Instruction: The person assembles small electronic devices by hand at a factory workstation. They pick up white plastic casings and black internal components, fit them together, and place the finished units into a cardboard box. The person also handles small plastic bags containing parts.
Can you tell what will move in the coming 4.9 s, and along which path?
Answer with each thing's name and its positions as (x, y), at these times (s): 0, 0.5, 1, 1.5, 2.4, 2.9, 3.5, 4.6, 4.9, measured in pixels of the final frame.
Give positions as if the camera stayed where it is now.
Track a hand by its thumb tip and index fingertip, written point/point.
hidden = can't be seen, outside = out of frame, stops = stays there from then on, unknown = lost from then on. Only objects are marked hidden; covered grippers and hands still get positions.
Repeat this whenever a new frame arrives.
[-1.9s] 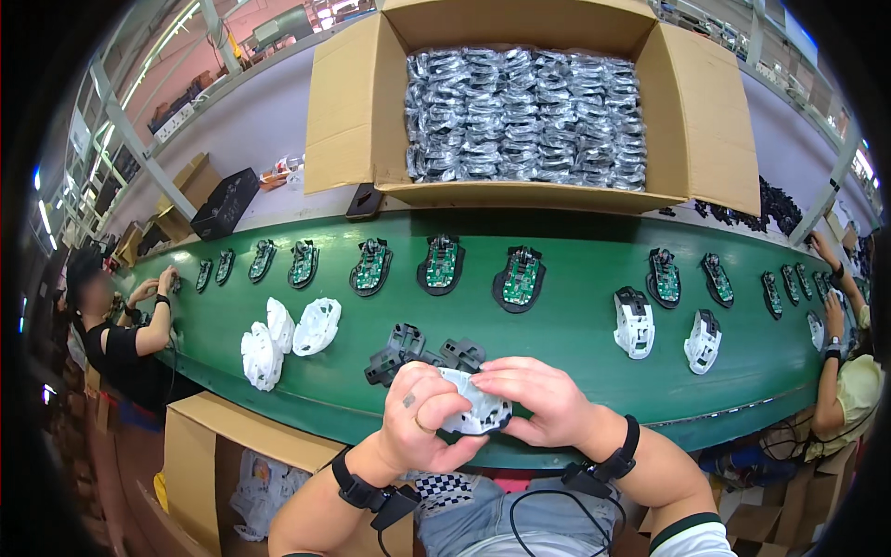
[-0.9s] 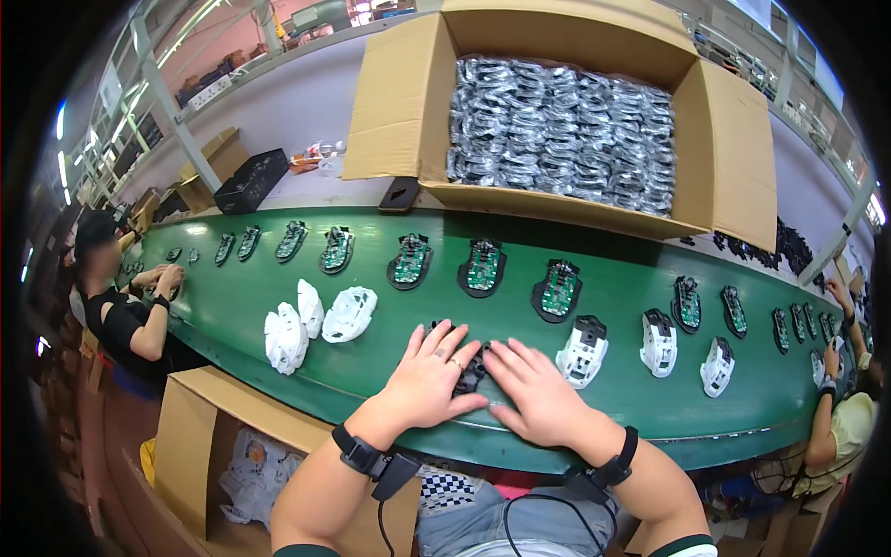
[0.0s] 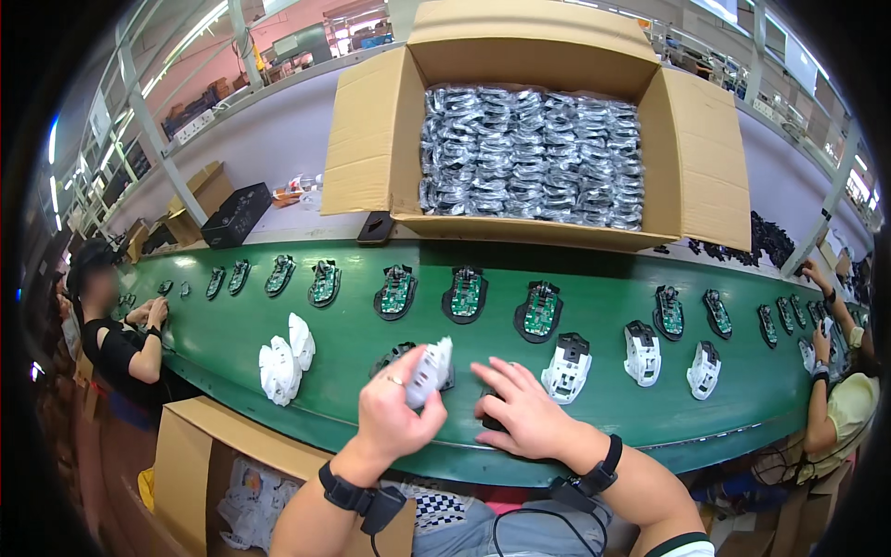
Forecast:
white mouse casing: (429, 373) (458, 395) (474, 414) (473, 400) (647, 374) stops
white mouse casing: (301, 340) (301, 340) (301, 340) (301, 340) (330, 332) (340, 330) (379, 344) (446, 365) (469, 385)
black plastic insert: (490, 411) (492, 394) (495, 406) (489, 404) (592, 374) (650, 352) stops
black plastic insert: hidden hidden hidden hidden hidden (476, 408) (522, 379) (495, 386) (492, 390)
black plastic insert: hidden hidden hidden hidden hidden (472, 424) (525, 394) stops
left hand: (433, 393)/(421, 347) (469, 407)/(460, 373) (495, 431)/(481, 388) (466, 411)/(473, 387) (368, 337)/(345, 313) (354, 347)/(339, 316) (386, 351)/(362, 327) (447, 389)/(427, 337) (474, 414)/(452, 360)
right hand: (481, 438)/(473, 398) (485, 430)/(490, 366) (483, 434)/(482, 384) (493, 418)/(490, 378) (556, 350)/(556, 322) (492, 418)/(475, 388) (519, 387)/(521, 351) (498, 396)/(498, 353) (492, 395)/(483, 368)

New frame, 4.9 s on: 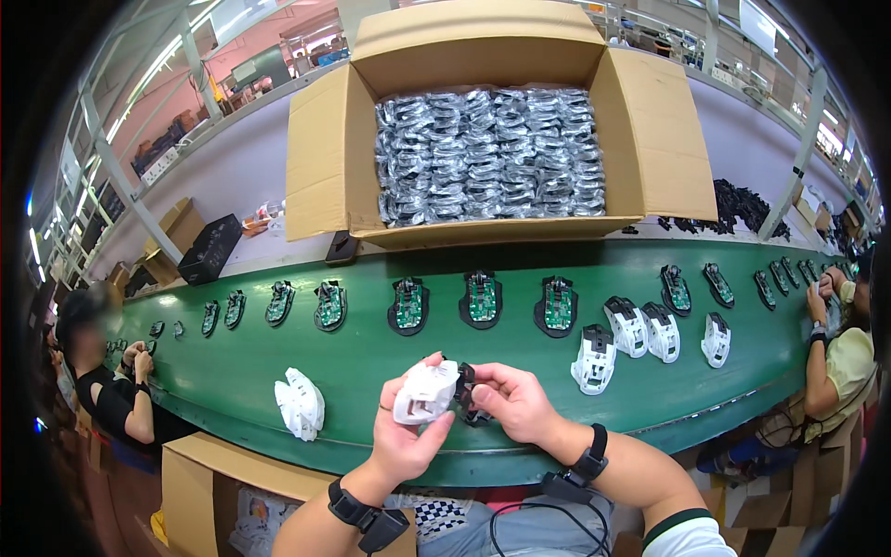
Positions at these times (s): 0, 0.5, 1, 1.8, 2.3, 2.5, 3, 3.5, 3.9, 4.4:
white mouse casing: (425, 391) (450, 412) (445, 403) (445, 381) (454, 415) (455, 419) (453, 419) (436, 412) (549, 356) (577, 351)
white mouse casing: (306, 400) (306, 400) (306, 400) (306, 400) (306, 400) (306, 400) (306, 400) (306, 400) (332, 368) (348, 348)
black plastic insert: (469, 394) (480, 405) (473, 395) (463, 381) (482, 405) (482, 407) (471, 423) (458, 409) (514, 373) (578, 327)
black plastic insert: (494, 394) (494, 394) (494, 394) (494, 394) (494, 394) (494, 394) (494, 394) (494, 394) (494, 394) (455, 379)
left hand: (451, 420)/(421, 369) (410, 428)/(441, 374) (432, 425)/(430, 374) (455, 419)/(445, 388) (465, 443)/(452, 408) (479, 453)/(456, 416) (446, 441)/(442, 411) (456, 419)/(436, 398) (363, 391)/(330, 358) (368, 371)/(361, 324)
right hand: (468, 398)/(458, 373) (469, 432)/(457, 396) (462, 406)/(456, 354) (463, 419)/(470, 358) (464, 444)/(462, 396) (468, 447)/(464, 404) (468, 439)/(460, 394) (484, 400)/(477, 388) (532, 336)/(545, 315) (473, 394)/(458, 380)

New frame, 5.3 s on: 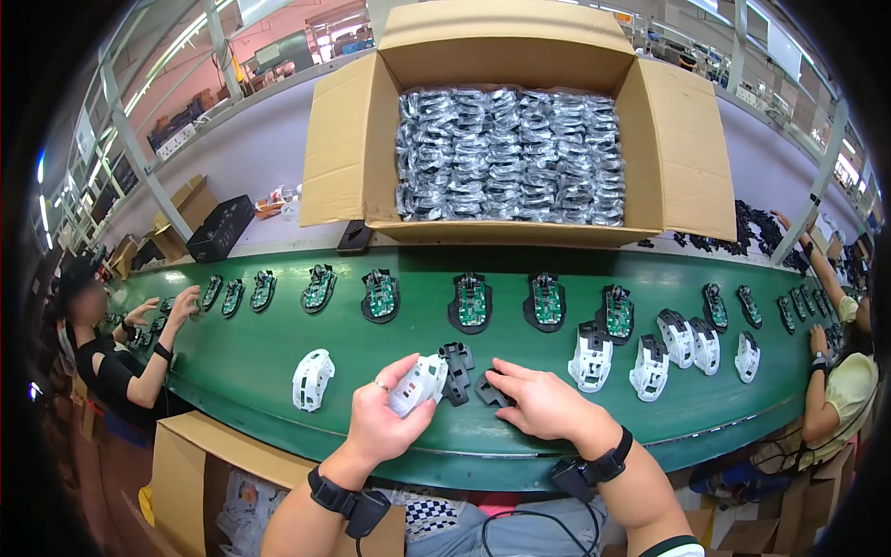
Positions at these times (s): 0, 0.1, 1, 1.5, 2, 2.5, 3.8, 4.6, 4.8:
white mouse casing: (418, 384) (419, 387) (448, 421) (452, 422) (487, 377) (565, 374) stops
white mouse casing: (312, 379) (312, 379) (312, 379) (312, 379) (312, 379) (389, 385) (435, 409) (449, 426) (456, 408)
black plastic insert: (493, 391) (492, 390) (471, 413) (469, 425) (505, 356) (566, 345) stops
black plastic insert: (455, 386) (455, 386) (455, 386) (455, 386) (466, 388) (473, 390) (476, 394) (476, 415) (474, 405)
left hand: (428, 405)/(413, 360) (429, 405)/(413, 359) (468, 438)/(447, 386) (452, 432)/(446, 410) (421, 396)/(394, 359) (406, 398)/(381, 352) (465, 434)/(435, 392) (478, 443)/(452, 384) (457, 412)/(452, 391)
right hand: (498, 419)/(490, 376) (494, 416)/(492, 369) (460, 443)/(458, 399) (466, 437)/(461, 391) (526, 355)/(522, 355) (479, 417)/(469, 380) (473, 422)/(479, 368) (461, 446)/(466, 400) (457, 430)/(463, 390)

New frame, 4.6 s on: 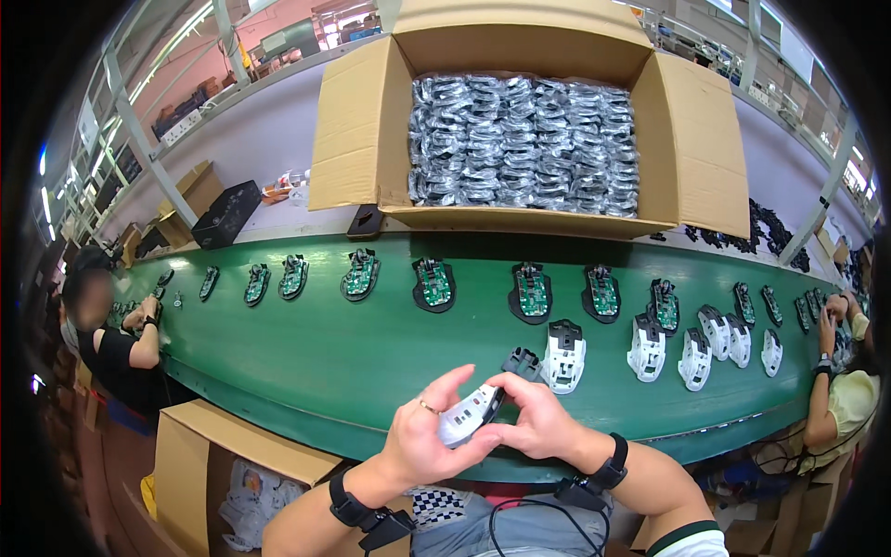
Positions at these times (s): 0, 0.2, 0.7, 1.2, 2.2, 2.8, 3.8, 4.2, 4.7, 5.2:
white mouse casing: (468, 415) (472, 397) (456, 408) (445, 377) (476, 371) stops
white mouse casing: hidden hidden hidden hidden hidden (238, 483) (413, 354) (453, 406) (460, 414) (487, 411)
black plastic insert: (494, 404) (489, 393) (479, 408) (451, 355) (485, 350) stops
black plastic insert: (522, 363) (522, 363) (522, 363) (512, 384) (500, 424) (495, 427) (488, 388) (476, 410) (472, 416) hidden
left hand: (493, 433)/(468, 372) (472, 400)/(467, 379) (465, 400)/(450, 389) (454, 392)/(438, 346) (308, 530)/(300, 531) (222, 467)/(227, 476) (407, 355)/(408, 342) (480, 433)/(451, 359) (490, 435)/(456, 366) (505, 414)/(464, 361)
right hand: (475, 436)/(480, 388) (471, 419)/(478, 378) (488, 413)/(485, 393) (500, 396)/(496, 376) (512, 433)/(497, 404) (496, 446)/(488, 410) (488, 412)/(490, 362) (477, 456)/(470, 398) (475, 445)/(463, 390) (484, 433)/(484, 409)

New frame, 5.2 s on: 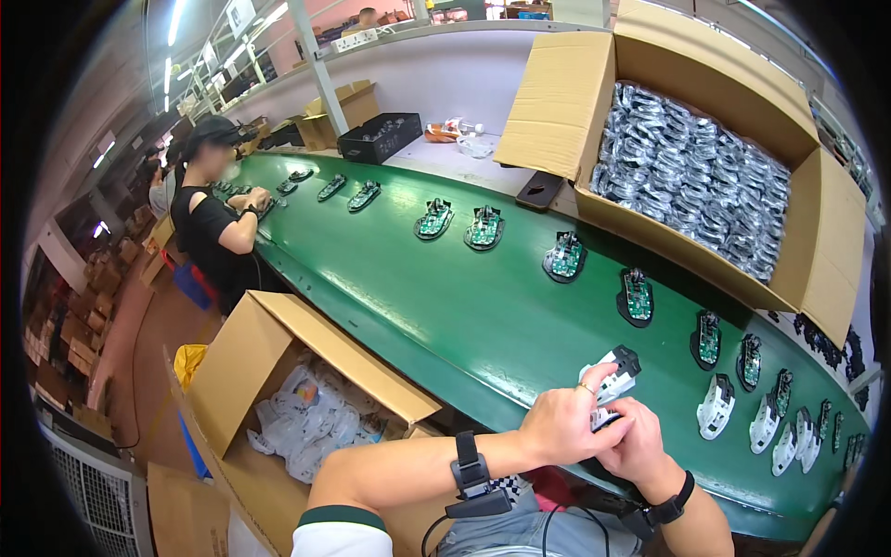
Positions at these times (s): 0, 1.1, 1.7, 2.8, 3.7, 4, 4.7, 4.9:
white mouse casing: (601, 416) (659, 401) (736, 456) stops
black plastic insert: hidden (669, 377) (740, 430) stops
left hand: (623, 424)/(607, 363) (585, 405)/(594, 371) (574, 410)/(586, 384) (589, 445)/(598, 420) (644, 161)/(643, 142) (694, 133)/(691, 108) (694, 159)/(721, 121) (707, 165)/(727, 137)
right hand: (589, 436)/(603, 414) (685, 369)/(677, 365) outside (665, 446)/(668, 424) (503, 348)/(505, 359) (504, 372)/(507, 379) (506, 385)/(505, 392) (501, 409)/(502, 414)

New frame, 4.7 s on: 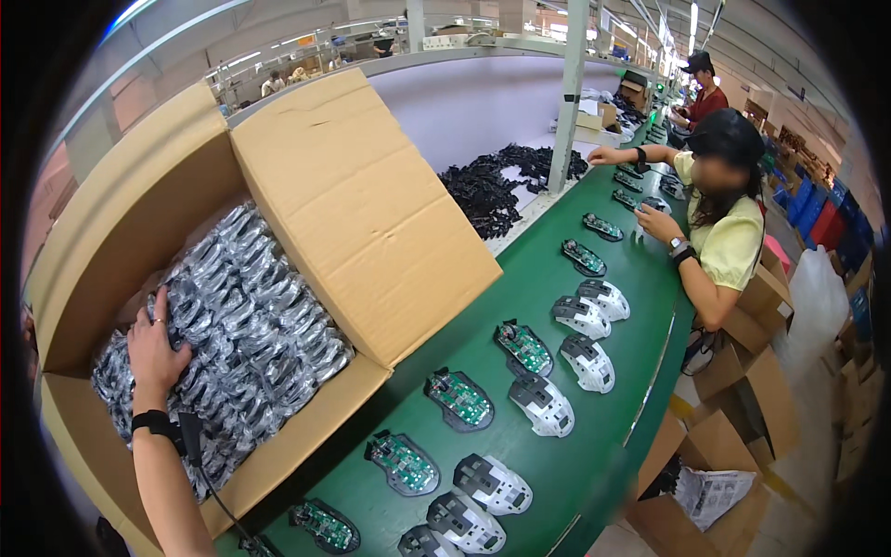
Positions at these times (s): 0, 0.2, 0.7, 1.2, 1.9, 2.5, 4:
bunch of bagged black parts: (156, 313) (159, 319) (157, 329) (143, 322) outside outside outside
left hand: (178, 349)/(158, 284) (185, 346)/(170, 298) (196, 358)/(164, 300) (180, 350)/(161, 295) outside outside outside

